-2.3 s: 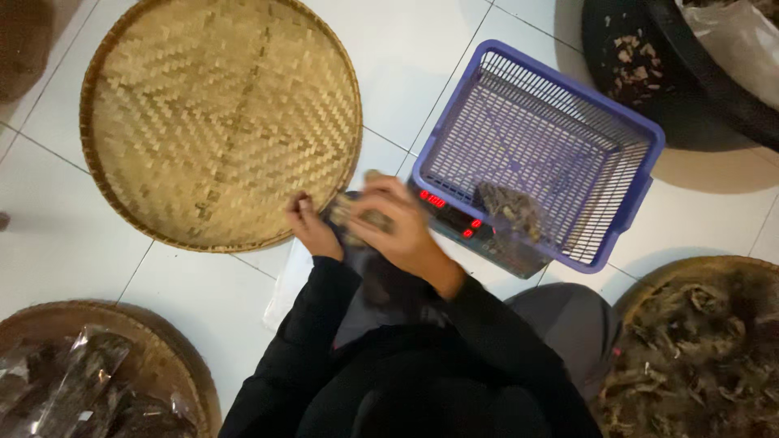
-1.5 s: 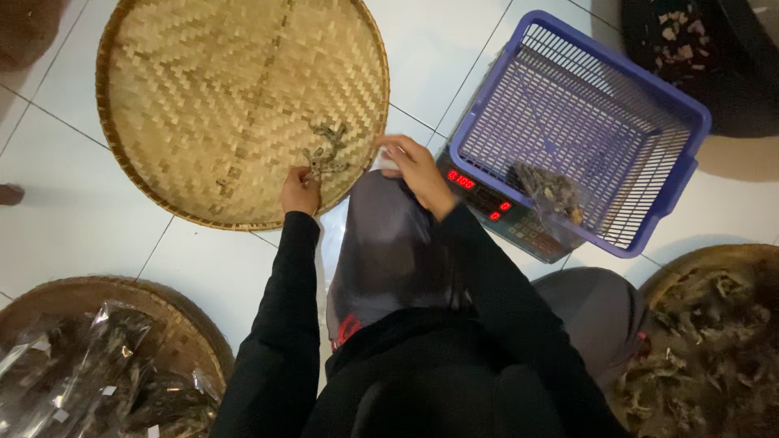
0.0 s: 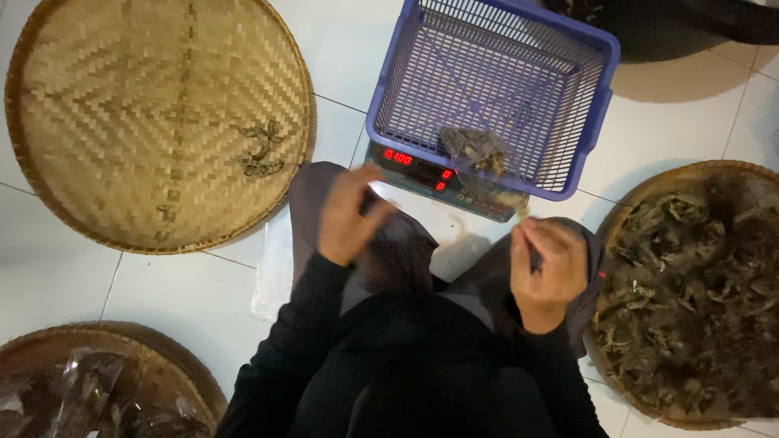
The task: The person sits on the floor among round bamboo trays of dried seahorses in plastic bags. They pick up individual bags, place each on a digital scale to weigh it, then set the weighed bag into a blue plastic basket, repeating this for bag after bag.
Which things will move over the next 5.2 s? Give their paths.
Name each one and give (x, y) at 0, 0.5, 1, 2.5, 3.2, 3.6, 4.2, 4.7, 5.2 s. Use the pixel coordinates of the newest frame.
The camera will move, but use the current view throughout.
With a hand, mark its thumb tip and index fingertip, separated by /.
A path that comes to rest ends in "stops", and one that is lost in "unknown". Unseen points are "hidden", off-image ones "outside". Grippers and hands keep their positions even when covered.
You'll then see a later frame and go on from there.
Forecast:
pale dried seahorse: (514, 203) (507, 165) stops
curved dried seahorse: hidden hidden hidden hidden hidden (441, 227) (449, 236) (280, 182) (280, 179)
left hand: (388, 207)/(374, 180) (261, 185)/(253, 180) (250, 178)/(241, 174) (247, 143)/(240, 137) (299, 147)/(294, 138) (432, 237)/(440, 219) (402, 242)/(399, 207) (293, 193)/(287, 186) (260, 168)/(255, 158)
right hand: (509, 224)/(523, 223) (500, 173)/(501, 169) (515, 227)/(521, 221) (606, 231)/(613, 232) (553, 215)/(560, 208) (460, 240)/(456, 228) (471, 249)/(470, 247) (445, 245)/(442, 235) (441, 232)/(436, 221)

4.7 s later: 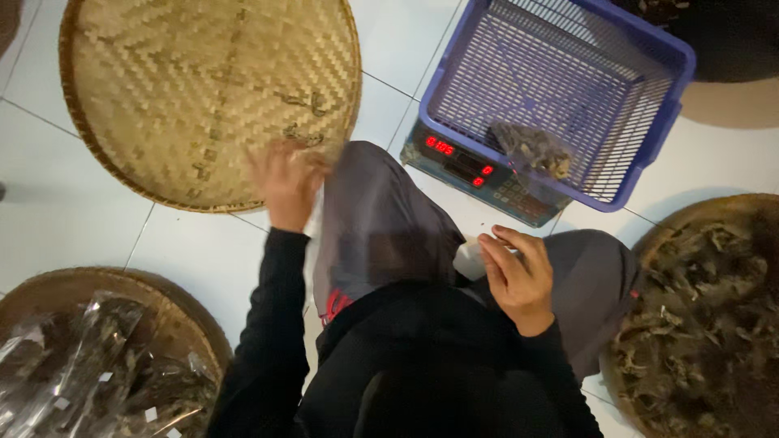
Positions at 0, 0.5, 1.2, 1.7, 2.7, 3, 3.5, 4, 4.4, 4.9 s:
clear bag of dried seahorses: (532, 152) (532, 152) (532, 152) (532, 152) (532, 152) (532, 152) (532, 152) (536, 147) (677, 198) outside
thin dried seahorse: hidden hidden (299, 138) (469, 224) (531, 176) (531, 176) (531, 176) hidden hidden hidden
left hand: (325, 171)/(321, 163) (292, 141)/(289, 131) (298, 121)/(304, 117) (460, 234)/(467, 193) (394, 166)/(381, 146) (378, 165)/(363, 147) (376, 164)/(361, 146) (370, 161)/(357, 145) (367, 162)/(353, 144) (375, 164)/(367, 148)
right hand: (482, 247)/(483, 236) (478, 233)/(476, 221) (456, 227)/(452, 213) (487, 237)/(491, 223) (605, 221)/(610, 223) (629, 238)/(631, 237) (569, 224)/(577, 208) (581, 174)/(595, 169) outside unknown

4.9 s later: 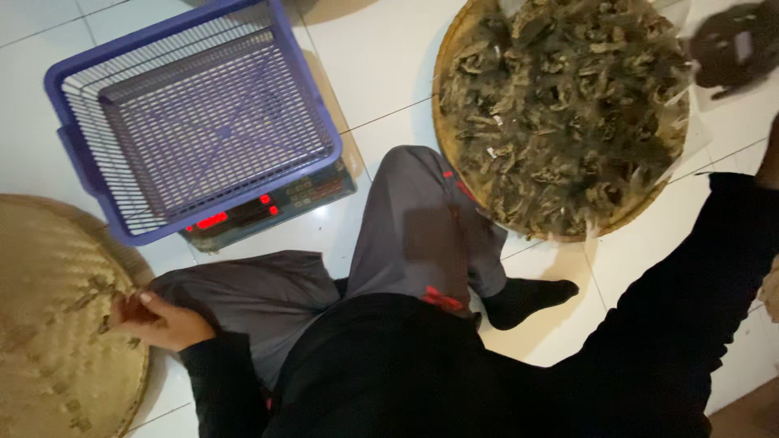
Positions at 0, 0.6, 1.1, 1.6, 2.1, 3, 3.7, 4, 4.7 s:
light woven bamboo tray: (43, 335) (43, 335) (43, 335) (43, 335) (43, 335) (43, 335) (31, 320) (33, 326) (25, 336)
clear bag of dried seahorses: (555, 89) (763, 66) (696, 104) hidden hidden hidden hidden hidden hidden
left hand: (144, 297)/(119, 296) (167, 291)/(147, 286) (178, 277)/(153, 278) (154, 297)/(136, 296) (110, 372)/(100, 374) (126, 420)/outside (99, 374)/(97, 367) (107, 370)/(110, 378) (109, 364)/(118, 359)

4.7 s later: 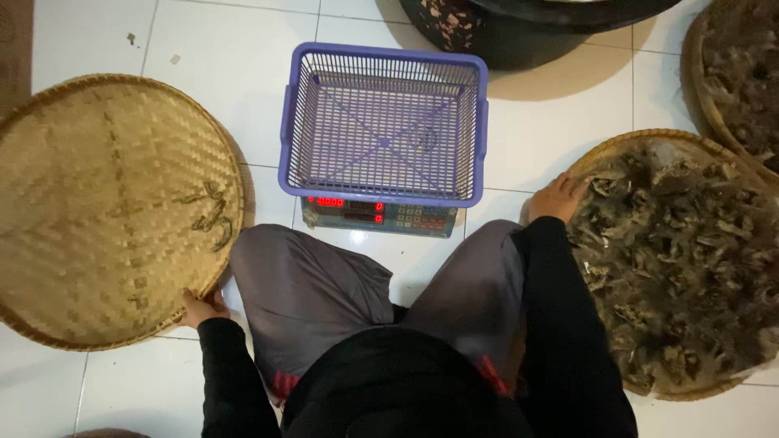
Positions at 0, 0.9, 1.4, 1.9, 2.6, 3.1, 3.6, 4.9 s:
light woven bamboo tray: (101, 212) (111, 213) (121, 219) (113, 218) (118, 241) (107, 245) (83, 211) (645, 276)
bamboo tray heaped with bagged seahorses: (663, 264) (729, 318) (762, 327) (755, 319) (760, 319) (749, 321) stops
handful of loose dried seahorses: (209, 211) (209, 211) (209, 211) (209, 211) (209, 211) (209, 211) (192, 219) (546, 290)
curved dried seahorse: (224, 236) (224, 236) (224, 236) hidden hidden hidden (205, 250) hidden
left hand: (172, 275)/(176, 275) (176, 283)/(172, 294) (182, 280)/(180, 291) (185, 278)/(198, 274) (213, 272)/(227, 259) (213, 279)/(227, 275) (160, 309)/(159, 303) (298, 263)/(282, 239)
right hand: (542, 183)/(560, 171) (611, 353)/(613, 351) (638, 325)/(631, 318) (679, 316)/(666, 295) (720, 320)/(722, 337) (730, 299)/(717, 296) (583, 258)/(579, 249) (658, 407)/(660, 374)

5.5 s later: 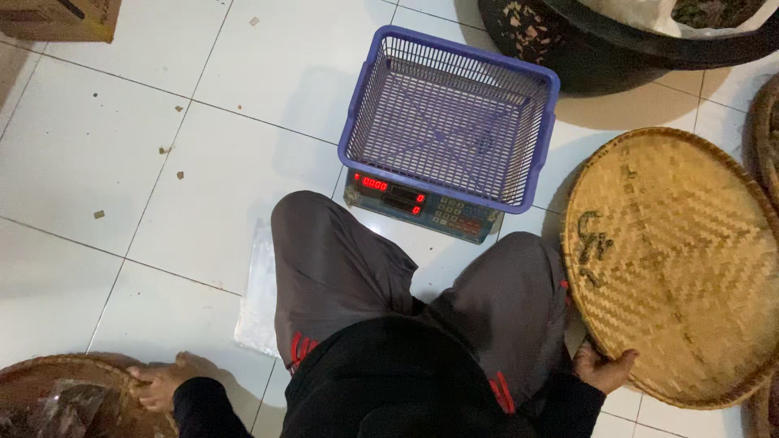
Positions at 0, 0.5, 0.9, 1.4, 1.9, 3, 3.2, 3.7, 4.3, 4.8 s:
light woven bamboo tray: (676, 265) (675, 262) (668, 256) (669, 249) (669, 243) (672, 240) (672, 240) (673, 244) (671, 252) (671, 258)
dark bamboo tray with labelled bags: (71, 404) (71, 405) (62, 390) (91, 310) (136, 193) (210, 88) stops
small clear bag of dried seahorses: hidden hidden hidden hidden hidden hidden hidden hidden (222, 127) (370, 48)
handful of loose dried seahorses: (592, 246) (592, 245) (589, 240) (589, 238) (585, 232) (588, 231) (586, 230) (587, 232) stops
left hand: (171, 350)/(108, 373) (150, 374)/(121, 385) (157, 301)/(135, 311) (195, 213)/(174, 209) (254, 140)/(232, 120) (327, 131)/(321, 102) (326, 133)/(317, 104) (187, 108)/(162, 86) (209, 113)/(203, 105) (330, 23)/(324, 13)
right hand: (648, 350)/(636, 323) (643, 348)/(635, 320) (638, 336)/(626, 307) (630, 328)/(621, 320) (624, 316)/(616, 295) (623, 315)/(621, 296) (624, 315)/(623, 294) (625, 320)/(625, 316) (620, 321)/(616, 298) (619, 324)/(608, 296)

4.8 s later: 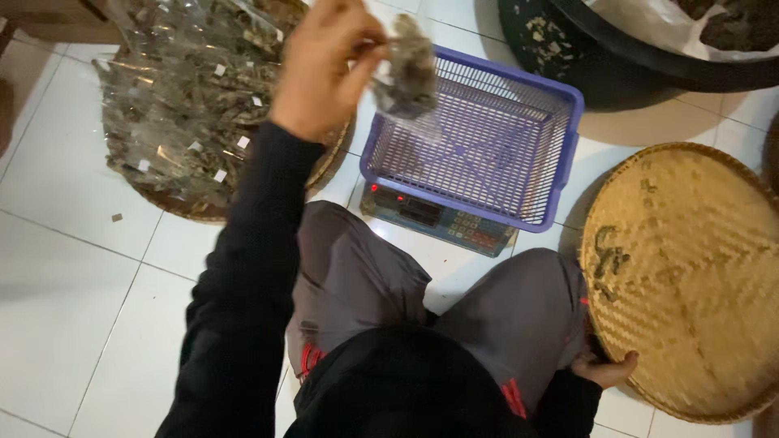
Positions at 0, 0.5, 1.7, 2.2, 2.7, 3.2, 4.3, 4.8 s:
small clear bag of dried seahorses: (408, 75) (460, 161) (452, 186) stops
small dried seahorse: hidden hidden hidden hidden hidden (603, 260) (475, 195) (467, 198)
left hand: (377, 57)/(372, 48) (447, 181)/(451, 173) (328, 187)/(316, 176) (319, 185)/(305, 174) (312, 191)/(301, 180) (315, 191)/(306, 181) (320, 188)/(312, 178) (321, 188)/(313, 177)
right hand: (642, 350)/(629, 320) (642, 352)/(632, 326) (603, 344)/(583, 335) (591, 328)/(606, 317) (644, 249)/(652, 243) (604, 257)/(626, 242) (481, 213)/(491, 195) (640, 269)/(663, 259)

